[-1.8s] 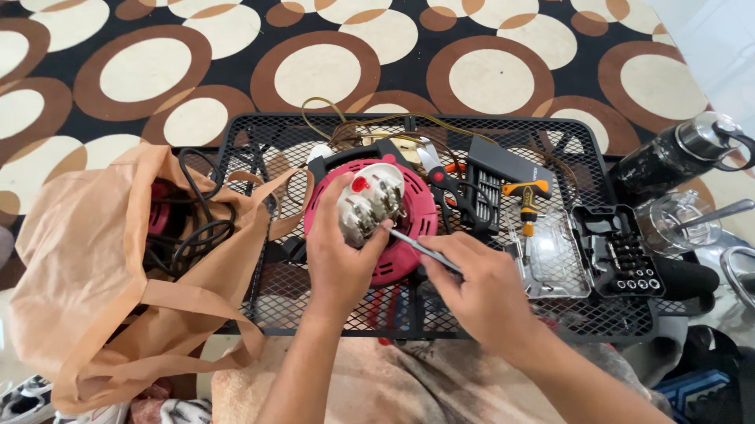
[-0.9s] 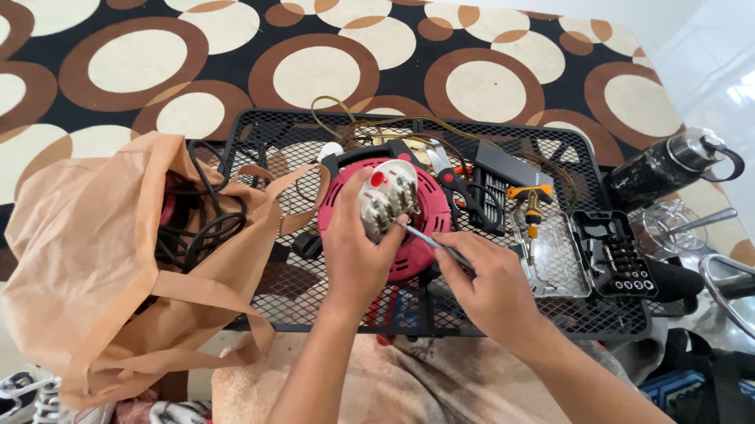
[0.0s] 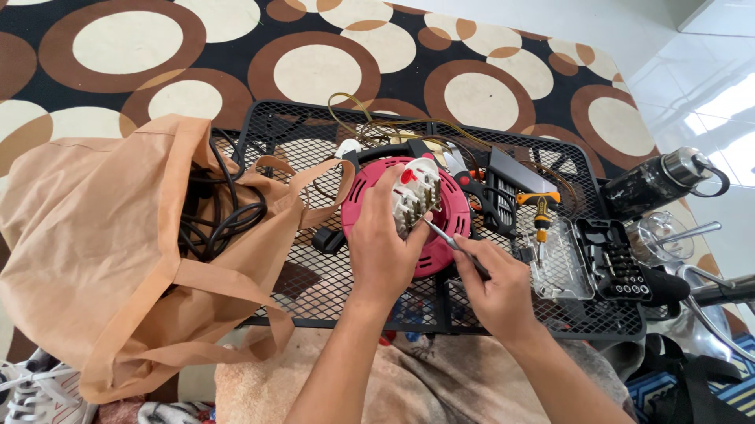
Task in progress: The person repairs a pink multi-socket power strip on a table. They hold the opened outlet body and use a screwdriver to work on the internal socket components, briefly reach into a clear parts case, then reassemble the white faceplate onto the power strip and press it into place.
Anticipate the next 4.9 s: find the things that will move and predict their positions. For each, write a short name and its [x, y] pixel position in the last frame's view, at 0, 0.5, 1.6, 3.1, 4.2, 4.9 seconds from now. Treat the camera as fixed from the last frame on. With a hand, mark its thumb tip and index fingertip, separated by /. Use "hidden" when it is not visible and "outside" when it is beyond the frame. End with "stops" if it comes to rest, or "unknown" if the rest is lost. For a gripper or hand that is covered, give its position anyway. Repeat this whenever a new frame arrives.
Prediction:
silver precision screwdriver: [453, 244] [453, 239] [449, 230] [459, 235] [579, 260] [548, 275]
left hand: [428, 217]/[398, 168] [429, 219]/[399, 167] [426, 219]/[400, 167] [430, 224]/[415, 174] [415, 217]/[384, 171] [412, 208]/[383, 141]
right hand: [458, 254]/[457, 238] [459, 255]/[457, 236] [466, 255]/[461, 236] [475, 254]/[466, 234] [566, 266]/[570, 256] [544, 289]/[536, 268]

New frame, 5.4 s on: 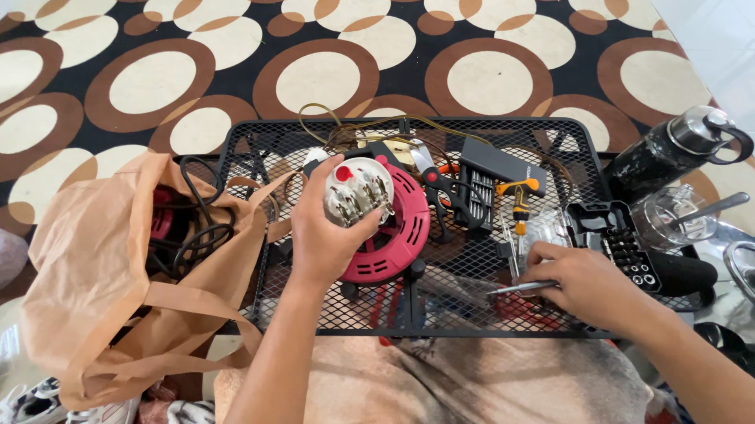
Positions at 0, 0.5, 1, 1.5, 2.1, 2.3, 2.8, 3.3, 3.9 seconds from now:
silver precision screwdriver: [526, 286] [531, 284] [564, 273] [490, 229] [438, 198] [431, 199] [428, 201] [423, 198] [416, 197]
right hand: [532, 298]/[521, 282] [537, 299]/[530, 280] [565, 284]/[554, 263] [474, 246]/[478, 238] [424, 212]/[424, 205] [417, 212]/[417, 206] [415, 211]/[415, 206] [410, 208]/[412, 208] [408, 206]/[410, 206]

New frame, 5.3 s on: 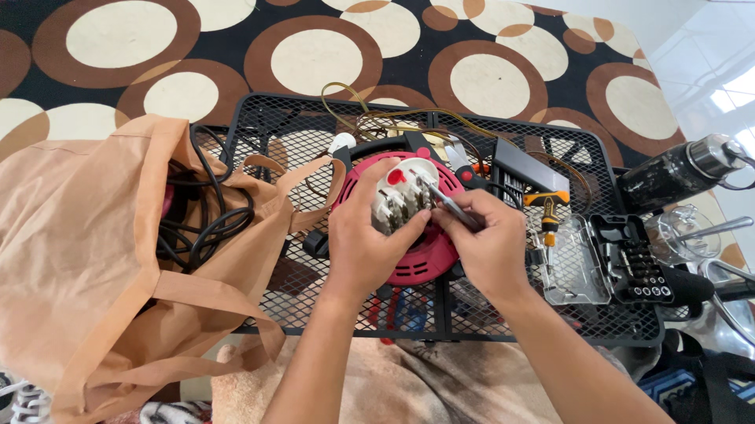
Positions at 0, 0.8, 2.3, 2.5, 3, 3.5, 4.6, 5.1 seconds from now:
left hand: [424, 215]/[396, 163] [423, 226]/[403, 179] [426, 225]/[403, 181] [424, 225]/[403, 180] [427, 225]/[406, 178] [427, 223]/[404, 178] [427, 226]/[398, 180] [432, 219]/[401, 170]

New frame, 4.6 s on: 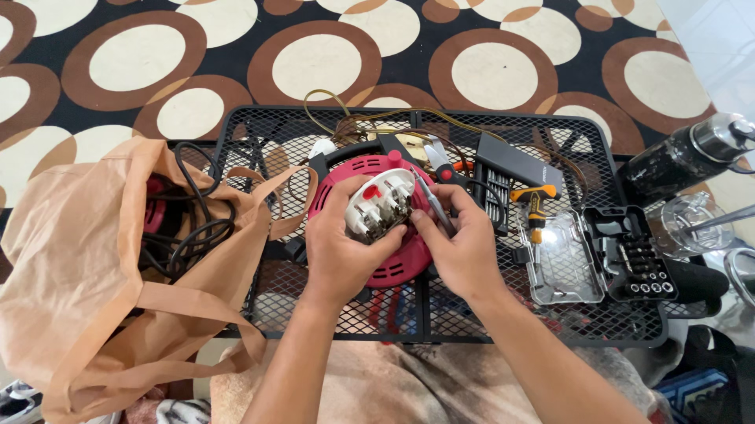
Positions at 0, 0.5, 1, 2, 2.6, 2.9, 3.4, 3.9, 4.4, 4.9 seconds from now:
white round socket faceplate: [380, 204] [385, 200] [378, 201] [375, 201] [380, 202] [388, 205] [393, 200] [396, 203] stops
silver precision screwdriver: [434, 204] [442, 198] [445, 212] [446, 234] [449, 235] [444, 228] [457, 219] stops
left hand: [404, 228]/[372, 184] [410, 221]/[373, 174] [401, 219]/[363, 177] [399, 219]/[363, 181] [402, 221]/[368, 183] [409, 221]/[381, 183] [410, 218]/[383, 177] [410, 219]/[388, 181] [412, 219]/[390, 179] [413, 223]/[395, 181]
right hand: [417, 215]/[424, 198] [419, 209]/[424, 198] [455, 229]/[455, 222] [447, 243]/[448, 229] [450, 244]/[449, 235] [462, 255]/[453, 228] [470, 232]/[474, 231] [467, 229]/[471, 240] [463, 233]/[469, 226] [466, 237]/[477, 232]

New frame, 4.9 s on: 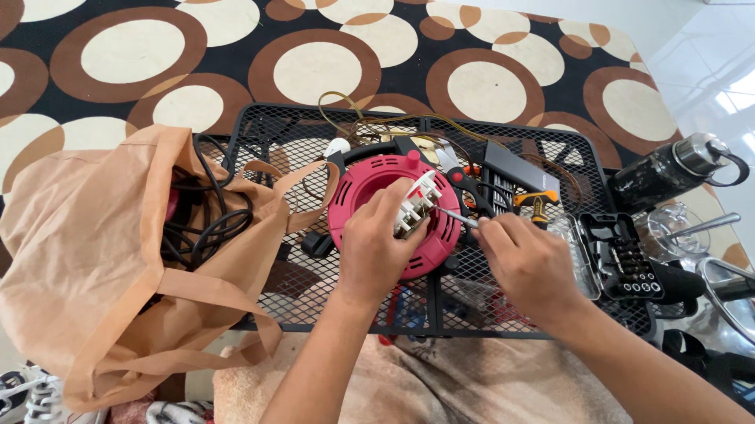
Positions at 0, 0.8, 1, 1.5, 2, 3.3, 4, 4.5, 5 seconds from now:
white round socket faceplate: [416, 203] [417, 201] [416, 202] [411, 200] [412, 195] [413, 197] [397, 200] [412, 196] [409, 194]
silver precision screwdriver: [465, 220] [460, 224] [471, 229] [462, 223] [462, 211] [463, 220] [444, 210] [457, 212] [461, 210]
left hand: [426, 221]/[413, 180] [424, 218]/[413, 177] [423, 221]/[412, 180] [436, 220]/[408, 181] [412, 190]/[416, 187] [416, 204]/[415, 185] [390, 197]/[395, 191] [414, 201]/[412, 185] [403, 191]/[409, 188]
right hand: [474, 236]/[485, 232] [470, 225]/[470, 236] [476, 239]/[478, 230] [469, 240]/[467, 233] [479, 234]/[475, 217] [473, 231]/[475, 228] [450, 215]/[449, 224] [469, 225]/[480, 227] [474, 232]/[477, 224]

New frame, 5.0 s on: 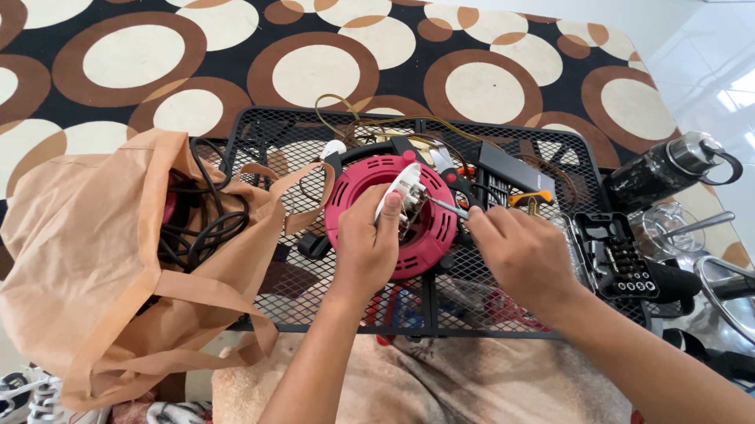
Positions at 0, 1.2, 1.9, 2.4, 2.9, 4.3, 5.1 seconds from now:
silver precision screwdriver: [455, 211] [464, 215] [442, 214] [451, 209] [450, 211] [472, 241] [466, 253]
left hand: [397, 193]/[404, 189] [405, 199]/[411, 186] [406, 206]/[405, 193] [396, 193]/[402, 195] [392, 196]/[402, 193] [377, 202]/[397, 196] [394, 209]/[390, 201]
right hand: [469, 232]/[472, 225] [482, 214]/[479, 227] [456, 224]/[454, 229] [479, 229]/[464, 203] [466, 218]/[448, 228] [472, 254]/[462, 249] [464, 261]/[457, 258]

